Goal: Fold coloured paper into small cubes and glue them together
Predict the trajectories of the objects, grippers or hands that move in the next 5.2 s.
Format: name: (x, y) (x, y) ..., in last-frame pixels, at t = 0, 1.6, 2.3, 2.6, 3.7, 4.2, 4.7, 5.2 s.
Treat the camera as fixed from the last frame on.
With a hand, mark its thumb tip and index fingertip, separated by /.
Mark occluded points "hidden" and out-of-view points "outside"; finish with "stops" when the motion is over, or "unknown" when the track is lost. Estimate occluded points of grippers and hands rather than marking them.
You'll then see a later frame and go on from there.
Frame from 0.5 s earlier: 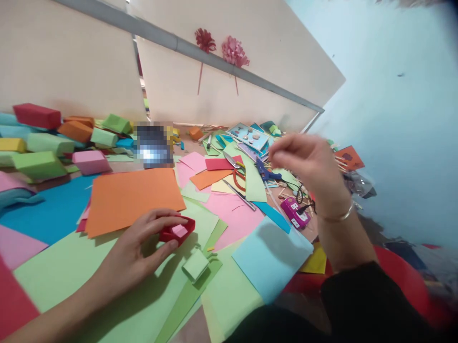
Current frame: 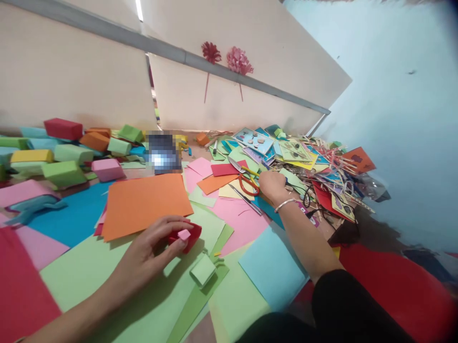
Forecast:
blue hot glue gun: hidden hidden (249, 237) (241, 247) (234, 252) (233, 253) (260, 187) (273, 156)

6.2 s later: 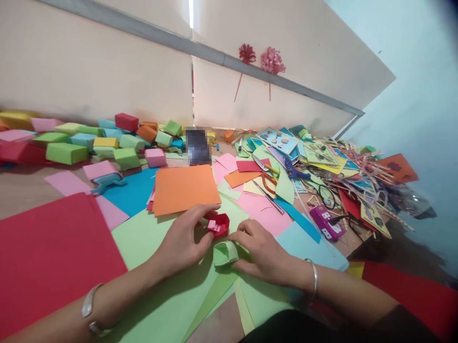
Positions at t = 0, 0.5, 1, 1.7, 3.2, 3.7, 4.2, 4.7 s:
red paper cube with pink folded insert: (218, 226) (225, 225) (219, 233) (211, 236) (215, 250) (218, 248) (220, 241) (221, 239)
light green paper cube with tabs: (225, 253) (262, 223) (249, 228) (231, 225) (223, 230) (221, 230) (224, 226) (225, 222)
left hand: (215, 229)/(219, 210) (223, 227)/(226, 221) (229, 235)/(220, 239) (224, 229)/(219, 232) (233, 231)/(233, 238) (231, 235)/(235, 232) (212, 232)/(222, 236) (219, 229)/(228, 224)
right hand: (235, 268)/(230, 243) (271, 228)/(264, 216) (262, 226)/(250, 217) (249, 228)/(243, 217) (243, 237)/(230, 231) (238, 238)/(226, 230) (233, 234)/(222, 219) (238, 229)/(231, 219)

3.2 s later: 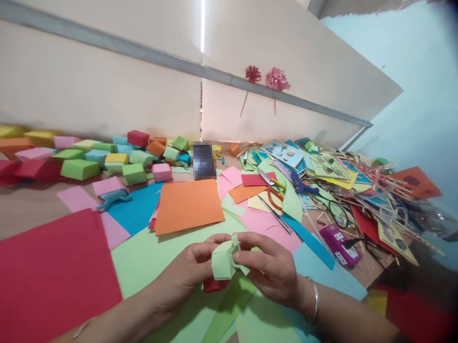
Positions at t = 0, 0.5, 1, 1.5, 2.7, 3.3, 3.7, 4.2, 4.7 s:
red paper cube with pink folded insert: (215, 281) (219, 278) (221, 271) (222, 267) (207, 271) (208, 276) (209, 280) (210, 291) (202, 269)
light green paper cube with tabs: (225, 260) (220, 260) (222, 255) (224, 249) (213, 252) (213, 255) (216, 265) (219, 272) (209, 248)
left hand: (235, 259)/(236, 266) (234, 263)/(237, 258) (213, 262)/(223, 264) (221, 257)/(230, 248) (223, 255)/(215, 249) (225, 258)/(205, 236) (227, 253)/(214, 222) (231, 258)/(213, 214) (219, 246)/(207, 213)
right hand: (246, 265)/(232, 261) (241, 265)/(228, 259) (235, 263)/(224, 244) (242, 255)/(233, 244) (241, 264)/(225, 255) (240, 262)/(223, 257) (237, 271)/(222, 264) (237, 272)/(224, 267) (241, 266)/(228, 238)

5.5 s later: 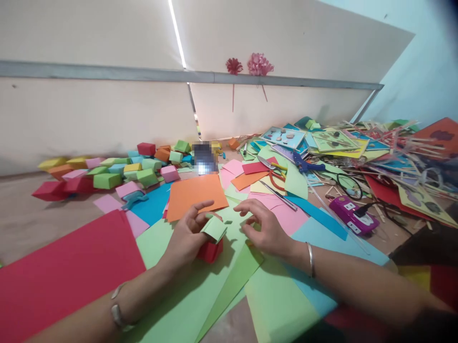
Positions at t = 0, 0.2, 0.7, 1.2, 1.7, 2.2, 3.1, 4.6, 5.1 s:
red paper cube with pink folded insert: (210, 248) (214, 255) (225, 241) (225, 225) (221, 224) (223, 227) (219, 228) (226, 249) (229, 226)
light green paper cube with tabs: (214, 229) (220, 233) (237, 227) (244, 216) (239, 219) (236, 223) (220, 217) (228, 236) (230, 235)
left hand: (220, 231)/(212, 203) (228, 237)/(218, 204) (226, 239)/(225, 205) (235, 237)/(232, 218) (232, 234)/(227, 215) (229, 235)/(227, 213) (229, 236)/(226, 215) (234, 243)/(239, 224) (235, 238)/(229, 213)
right hand: (245, 226)/(233, 212) (232, 247)/(215, 216) (236, 240)/(228, 220) (245, 224)/(241, 203) (246, 220)/(230, 201) (242, 227)/(233, 210) (242, 232)/(226, 219) (229, 256)/(221, 224) (232, 242)/(225, 214)

